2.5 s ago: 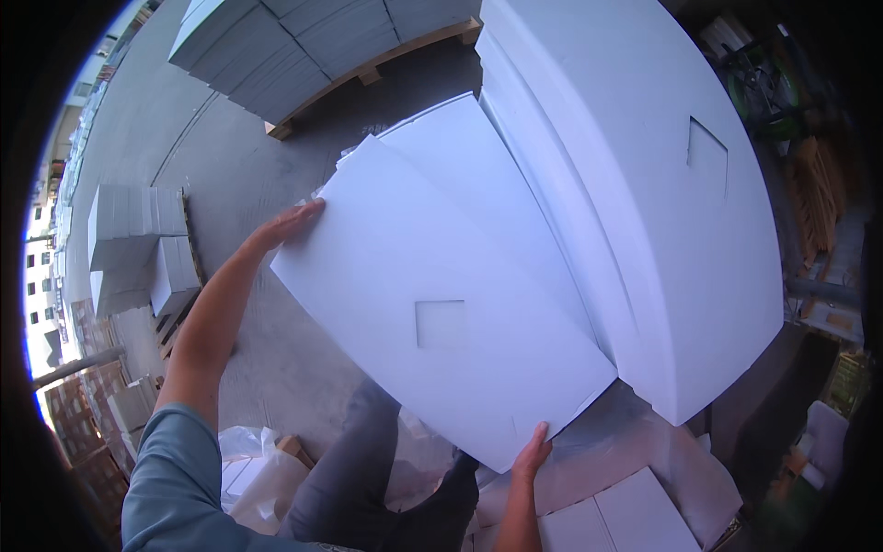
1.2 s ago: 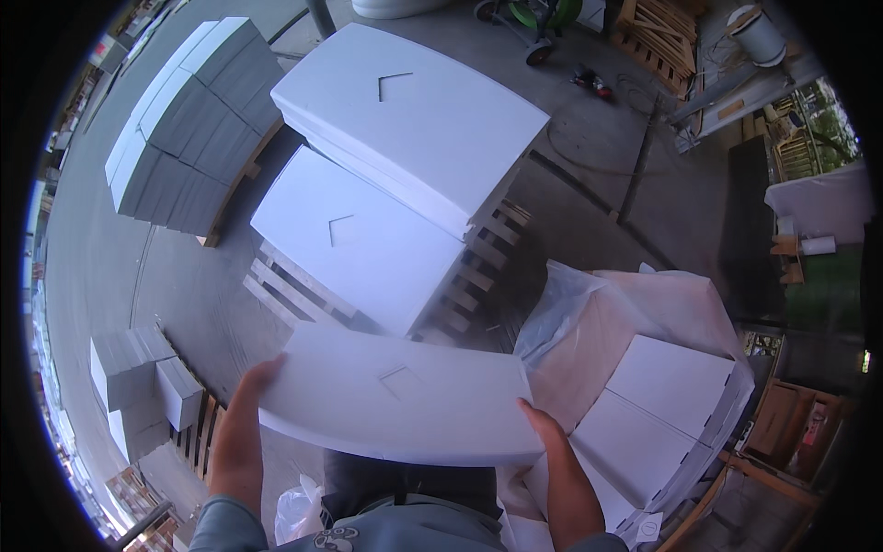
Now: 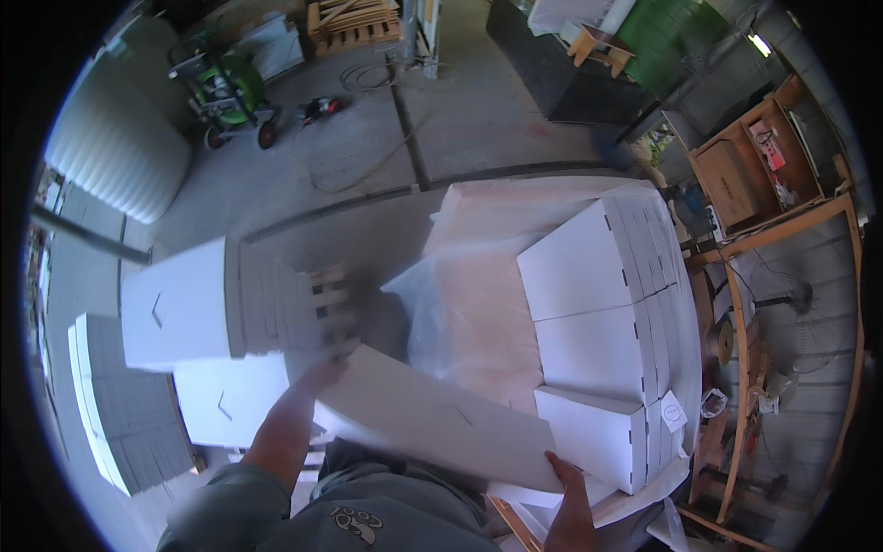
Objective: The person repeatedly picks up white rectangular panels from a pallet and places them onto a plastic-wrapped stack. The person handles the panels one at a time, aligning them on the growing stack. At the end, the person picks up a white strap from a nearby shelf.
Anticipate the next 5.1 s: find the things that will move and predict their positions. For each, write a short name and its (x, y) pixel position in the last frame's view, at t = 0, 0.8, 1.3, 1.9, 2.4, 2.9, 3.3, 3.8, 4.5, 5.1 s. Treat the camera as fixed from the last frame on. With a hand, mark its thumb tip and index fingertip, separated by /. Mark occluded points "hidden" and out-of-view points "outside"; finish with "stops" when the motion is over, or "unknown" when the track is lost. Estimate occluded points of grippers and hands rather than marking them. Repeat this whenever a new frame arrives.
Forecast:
flat white cardboard box panel: (441, 421) (395, 345) (410, 343) (448, 367) (469, 402) (463, 407) (462, 406) (480, 392) (505, 377) (529, 373)
left hand: (346, 365)/(343, 372) (315, 286)/(310, 305) (329, 287)/(324, 305) (425, 352)/(413, 364) (461, 345)/(453, 367) (455, 376)/(448, 390) (456, 377)/(449, 391) (461, 362)/(453, 374) (502, 344)/(492, 356) (539, 326)/(529, 341)
right hand: (546, 452)/(553, 456) (483, 366)/(476, 380) (499, 368)/(508, 374) (466, 400)/(449, 398) (491, 445)/(477, 436) (482, 446)/(462, 452) (486, 444)/(467, 449) (510, 426)/(492, 438) (525, 417)/(505, 424) (541, 450)/(527, 439)

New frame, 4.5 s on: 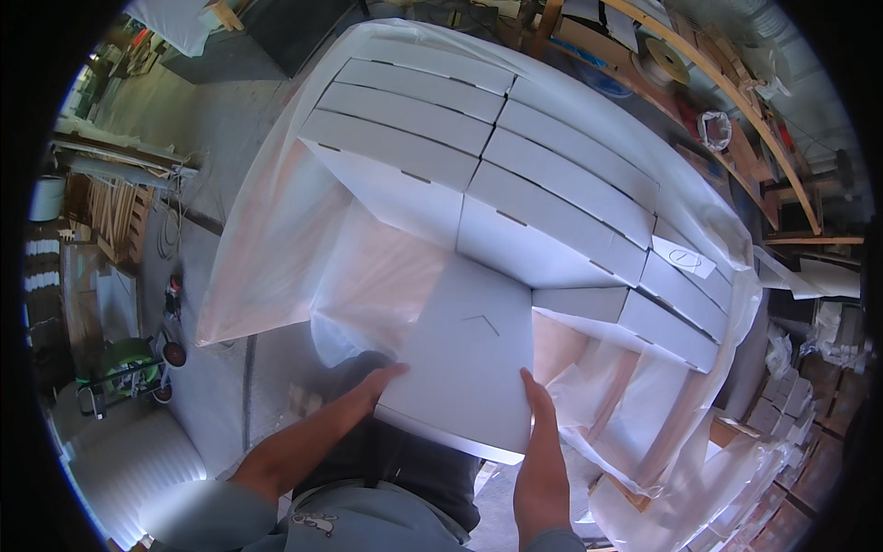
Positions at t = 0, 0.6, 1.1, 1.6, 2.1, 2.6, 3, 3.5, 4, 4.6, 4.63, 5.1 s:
flat white cardboard box panel: (466, 356) (478, 338) (514, 308) (529, 269) (514, 280) stops
left hand: (407, 365)/(416, 377) (417, 312)/(431, 328) (449, 255)/(439, 264) (467, 210)/(447, 229) (370, 337)/(361, 343) (323, 427)/(325, 436) (388, 486)/(396, 491) (399, 517)/(415, 519) (390, 530)/(408, 530) (470, 542)/(488, 536) (473, 542)/(490, 535) outside
right hand: (524, 372)/(517, 385) (564, 400)/(542, 396) (594, 335)/(575, 327) (605, 288)/(591, 298) (566, 359)/(561, 357) (500, 420)/(504, 422) (534, 368)/(539, 369) (484, 396)/(494, 390) (461, 411)/(472, 404) (455, 353)/(453, 354) (453, 355)/(450, 355) (407, 442)/(412, 430)

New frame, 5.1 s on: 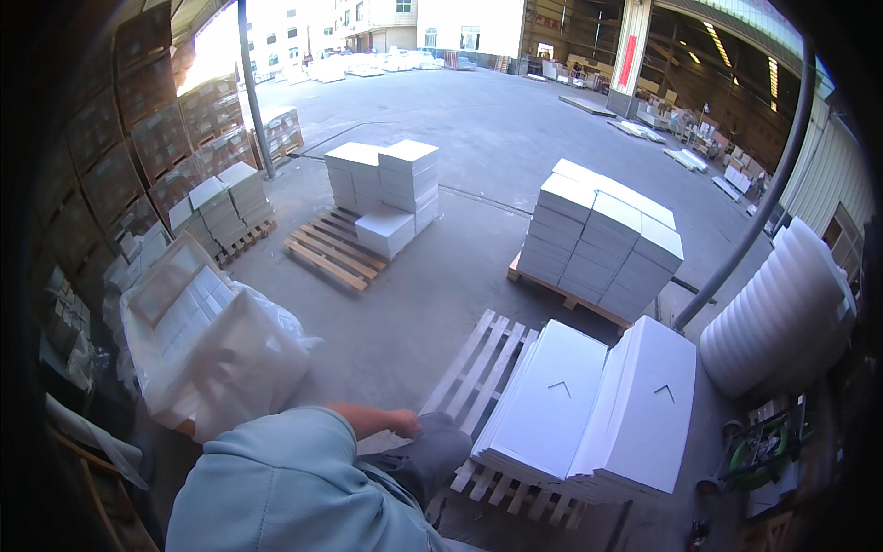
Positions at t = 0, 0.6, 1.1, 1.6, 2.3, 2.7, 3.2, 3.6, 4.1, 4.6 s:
flat white cardboard box panel: (549, 400) (549, 400) (552, 397) (542, 399) (529, 399) (518, 403) (481, 429) (450, 467) (426, 539) outside
left hand: (421, 430)/(406, 432) (493, 363)/(483, 363) (562, 328)/(556, 320) (550, 321)/(538, 318) (536, 330)/(520, 334) (523, 332)/(503, 338) (487, 346)/(469, 341) (491, 387)/(475, 379) (504, 476)/(493, 462) (540, 523)/(534, 508)
right hand: outside (484, 507)/(466, 509) (518, 469)/(502, 477) (518, 467)/(501, 474) (518, 482)/(505, 483) (521, 486)/(505, 490) (486, 517)/(466, 517) (410, 549)/(394, 547) outside outside

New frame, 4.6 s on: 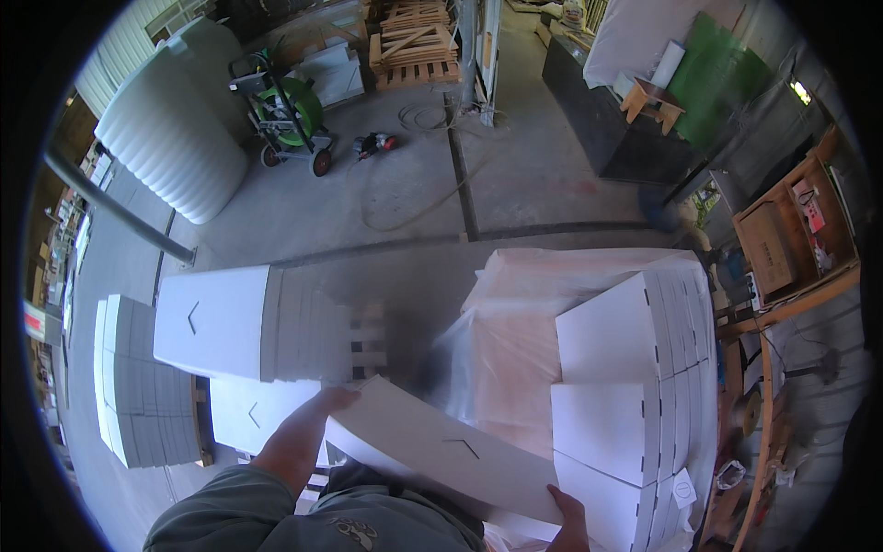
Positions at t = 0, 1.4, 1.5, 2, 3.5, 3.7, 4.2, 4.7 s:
flat white cardboard box panel: (448, 453) (450, 370) (451, 372) (476, 393) (474, 432) (472, 430) (475, 419) (501, 368)
left hand: (361, 388)/(354, 397) (365, 305)/(358, 326) (378, 310)/(369, 331) (456, 391)/(437, 397) (491, 405)/(479, 412) (493, 403)/(481, 410) (488, 377)/(473, 387) (486, 326)/(475, 340)
right hand: (550, 486)/(557, 494) (495, 417)/(494, 427) (453, 410)/(438, 418) (478, 437)/(464, 432) (477, 475)/(457, 472) (467, 474)/(448, 472) (468, 465)/(447, 465) (519, 415)/(500, 420)

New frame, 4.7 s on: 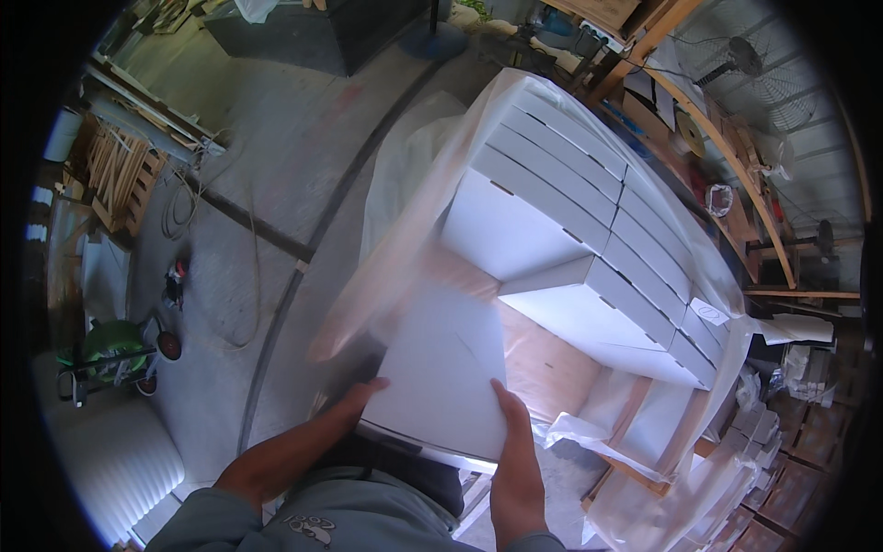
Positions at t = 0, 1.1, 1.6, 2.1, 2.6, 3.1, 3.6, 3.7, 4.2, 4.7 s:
flat white cardboard box panel: (441, 370) (449, 338) (457, 320) (487, 280) (500, 251) (476, 229) stops
left hand: (388, 380)/(396, 392) (382, 339)/(387, 347) (400, 271)/(402, 281) (450, 203)/(447, 236) (460, 182)/(452, 214) (464, 208)/(453, 224) (400, 332)/(387, 333) (385, 341)/(372, 342) (380, 426)/(372, 428) (377, 438)/(375, 447)
right hand: (499, 384)/(491, 397) (513, 382)/(508, 395) (561, 350)/(525, 353) (568, 283)/(546, 289) (571, 269)/(548, 280) (462, 475)/(455, 480) (453, 490)/(448, 493) (466, 489)/(460, 492) (553, 467)/(546, 469) (536, 452)/(532, 451)

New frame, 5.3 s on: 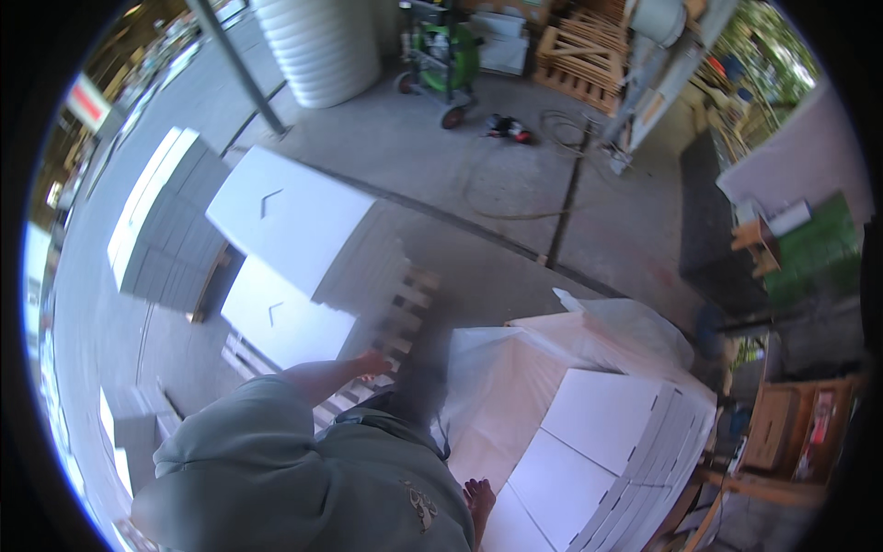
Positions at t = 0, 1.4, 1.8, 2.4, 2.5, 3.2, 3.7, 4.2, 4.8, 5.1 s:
flat white cardboard box panel: (283, 317) (283, 317) (283, 317) (293, 319) (293, 320) (303, 351) (302, 356) (296, 371) (314, 429) (337, 444)
left hand: (393, 366)/(379, 375) (253, 442)/(255, 453) (238, 336)/(238, 344) (235, 298)/(235, 304) (235, 298)/(234, 304) (232, 347)/(233, 360) (232, 334)/(241, 349) (229, 351)/(235, 368) (251, 364)/(253, 378) (277, 375)/(275, 386)
right hand: (486, 481)/(478, 480) (427, 444)/(425, 453) (365, 375)/(373, 388) (341, 347)/(353, 360) (341, 347)/(353, 360) (373, 363)/(380, 373) (372, 364)/(377, 370) (366, 369)/(377, 383) (406, 461)/(416, 472) (428, 491)/(432, 497)

